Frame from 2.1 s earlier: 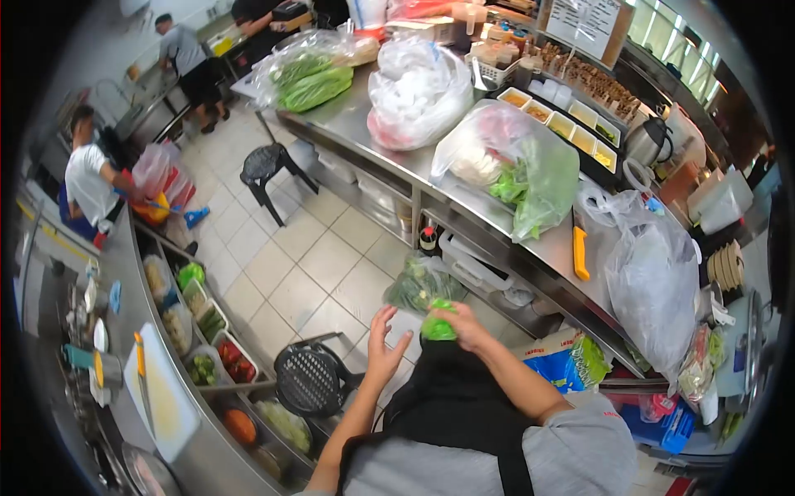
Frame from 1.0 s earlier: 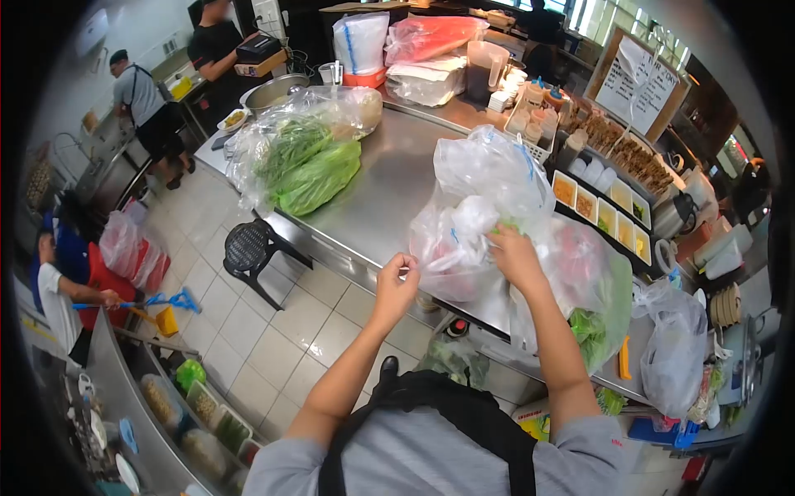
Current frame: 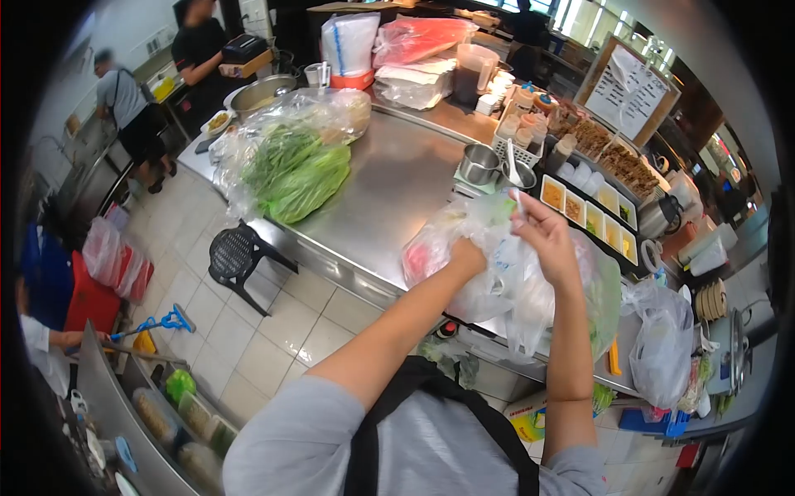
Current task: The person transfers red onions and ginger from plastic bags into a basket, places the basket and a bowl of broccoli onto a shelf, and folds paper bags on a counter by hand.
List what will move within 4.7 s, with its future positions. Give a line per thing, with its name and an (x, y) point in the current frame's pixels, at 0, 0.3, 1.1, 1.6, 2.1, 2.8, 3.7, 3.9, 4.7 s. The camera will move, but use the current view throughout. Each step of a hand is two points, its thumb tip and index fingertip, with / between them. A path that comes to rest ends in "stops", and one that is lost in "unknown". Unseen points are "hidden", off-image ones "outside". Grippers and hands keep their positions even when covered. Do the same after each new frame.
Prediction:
green lettuce piece: hidden hidden hidden (224, 292) (228, 237) (243, 254) stops
translucent white plastic bag with blue print: (470, 254) (471, 250) (237, 340) (203, 290) (211, 229) (219, 243) stops
clear plastic bag of leafy greens: (288, 165) (288, 165) (288, 165) (288, 165) (288, 165) (292, 160) (333, 183) stops
left hand: (479, 260)/(473, 253) (453, 251)/(453, 229) (170, 297)/(165, 280) (166, 265)/(170, 251) (184, 224)/(189, 222) (191, 223)/(184, 210) (226, 178)/(231, 184) (219, 177)/(225, 184) (201, 199)/(201, 205)
right hand: (517, 226)/(518, 192) (467, 259)/(467, 239) (232, 293)/(226, 282) (210, 288)/(211, 277) (253, 239)/(264, 235) (268, 166)/(272, 154) (332, 40)/(336, 34) (371, 18)/(372, 10) outside

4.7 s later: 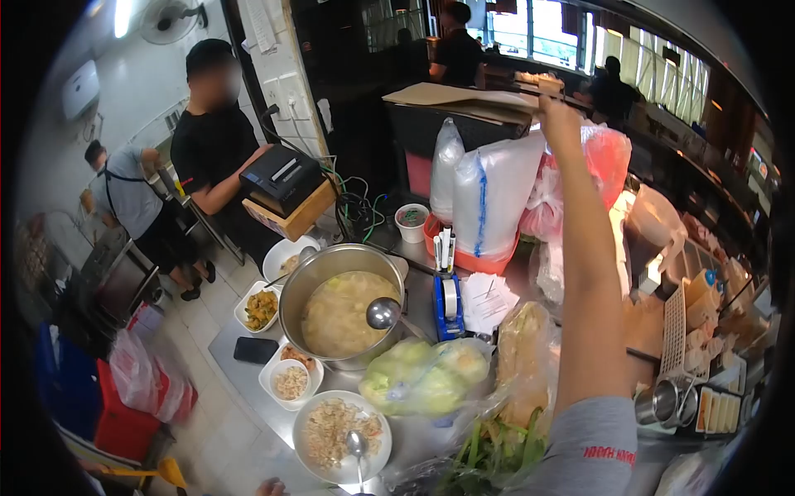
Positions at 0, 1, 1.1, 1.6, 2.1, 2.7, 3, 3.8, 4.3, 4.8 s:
brown paper bag: (478, 99) (588, 385) (610, 402) outside outside outside outside stops
brown paper bag: hidden (485, 393) (520, 384) stops
left hand: (281, 485)/(279, 479) outside outside outside outside outside outside unknown
right hand: (542, 107)/(544, 103) (666, 488)/(662, 479) unknown

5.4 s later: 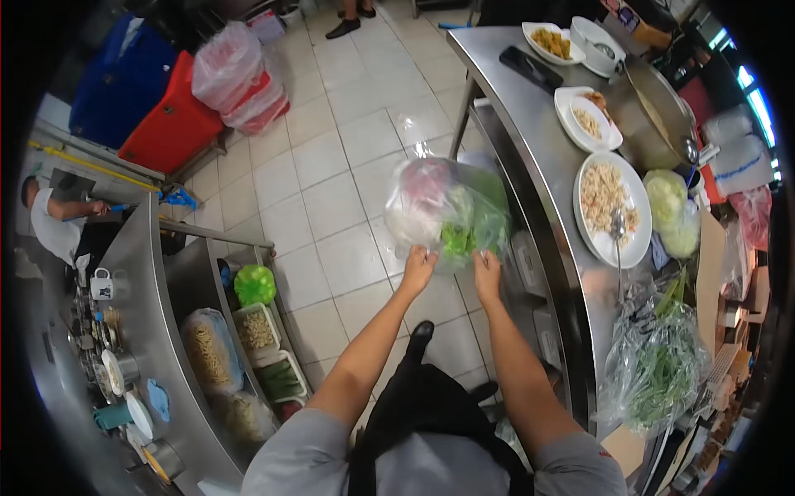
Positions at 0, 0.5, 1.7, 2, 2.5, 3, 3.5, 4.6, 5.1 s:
brown paper bag: (625, 449) (625, 449) (609, 472) (609, 471) (609, 472) (610, 473) (610, 472) (616, 469) (616, 470)
left hand: (435, 254)/(428, 255) (462, 329)/(459, 311) (623, 446)/(630, 444) (627, 439)/(631, 438) (629, 440)/(631, 440) (629, 443)/(632, 441) (627, 451)/(629, 449) (631, 450)/(629, 448) (624, 453)/(626, 450)
right hand: (474, 255)/(478, 261) (491, 372)/(490, 362) (627, 450)/(632, 450) (628, 449)/(633, 450) (628, 448)/(633, 451) (631, 447)/(634, 447) (634, 442)/(635, 445) (634, 443)/(638, 448) (639, 448)/(640, 453)

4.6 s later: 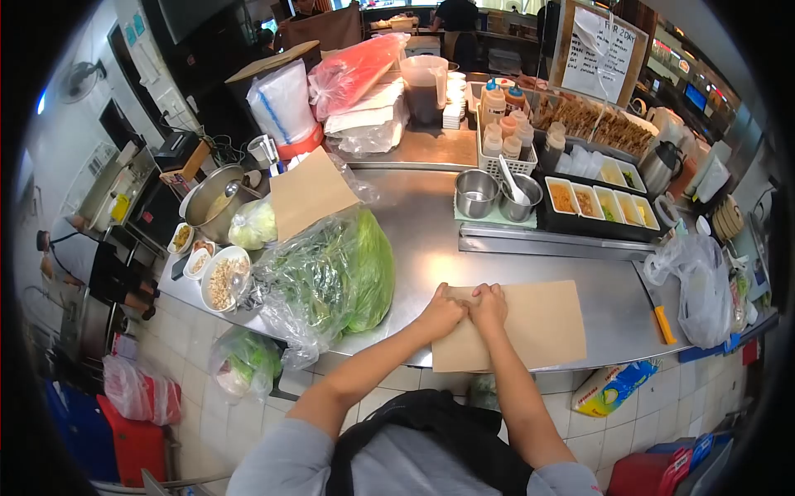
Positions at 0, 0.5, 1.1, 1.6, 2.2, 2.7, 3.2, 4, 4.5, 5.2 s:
brown paper bag: (509, 326) (506, 328) (511, 328) (505, 329) (505, 330) (502, 329) (502, 329) (500, 331) (501, 333) (498, 342)
left hand: (455, 314)/(455, 315) (456, 324)/(457, 319) (443, 326)/(449, 316) (437, 353)/(437, 349) (438, 350)/(437, 346) (430, 343)/(430, 340) (439, 337)/(438, 330) (434, 317)/(428, 315) (436, 312)/(447, 297) (441, 311)/(441, 289)
right hand: (464, 303)/(479, 296) (465, 301)/(477, 297) (465, 301)/(478, 298) (448, 358)/(452, 349) (448, 358)/(450, 351) (446, 360)/(446, 351) (446, 356)/(447, 349) (447, 355)/(447, 345) (449, 334)/(459, 321) (453, 338)/(452, 317)

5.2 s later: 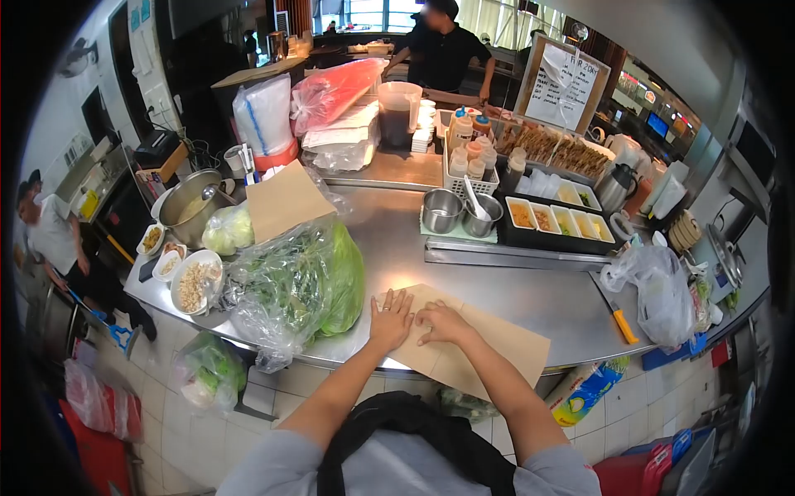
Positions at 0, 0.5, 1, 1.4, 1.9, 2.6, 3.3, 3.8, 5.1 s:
brown paper bag: (466, 343) (465, 342) (462, 343) (460, 341) (462, 338) (456, 323) stops
left hand: (411, 315)/(410, 296) (407, 313)/(407, 294) (399, 316)/(403, 293) (399, 314)/(404, 294) (400, 314)/(404, 295) (421, 349)/(416, 337) (423, 344)/(416, 336) (425, 345)/(416, 339) (410, 333)/(408, 313)
right hand: (423, 340)/(422, 320) (422, 344)/(423, 327) (418, 339)/(416, 327) (421, 340)/(420, 330) (418, 332)/(418, 327) (428, 347)/(433, 342) (441, 337)/(445, 334) (455, 338)/(457, 341) (436, 334)/(431, 326)

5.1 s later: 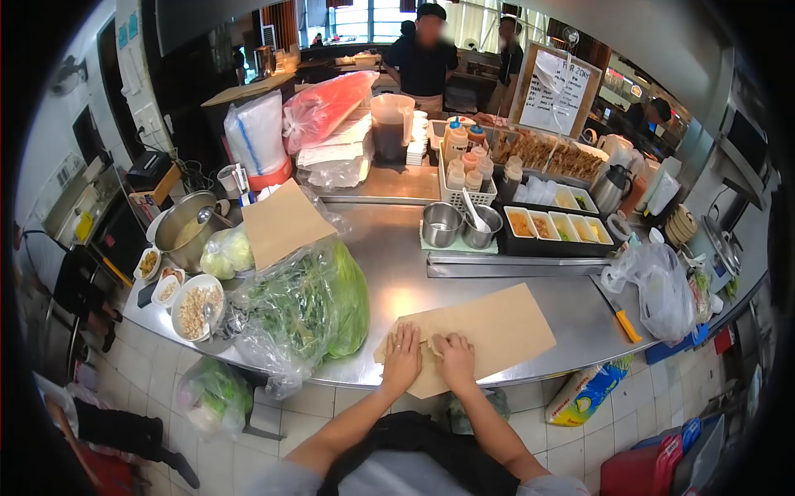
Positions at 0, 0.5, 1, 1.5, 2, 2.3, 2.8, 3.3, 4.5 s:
brown paper bag: (470, 339) (467, 339) (468, 341) (474, 330) (476, 323) (475, 321) (474, 318) (471, 334) (469, 343)
left hand: (418, 351)/(415, 331) (418, 345)/(421, 334) (426, 350)/(427, 345) (422, 354)/(424, 348) (422, 351)/(421, 346) (423, 353)/(422, 348) (426, 351)/(425, 338) (426, 353)/(425, 344) (417, 356)/(417, 352)
right hand: (444, 350)/(439, 343) (441, 344)/(436, 338) (438, 345)/(436, 341) (434, 353)/(437, 351) (433, 350)/(435, 348) (434, 349)/(436, 347) (439, 345)/(441, 343) (440, 343)/(439, 344) (461, 321)/(467, 319)

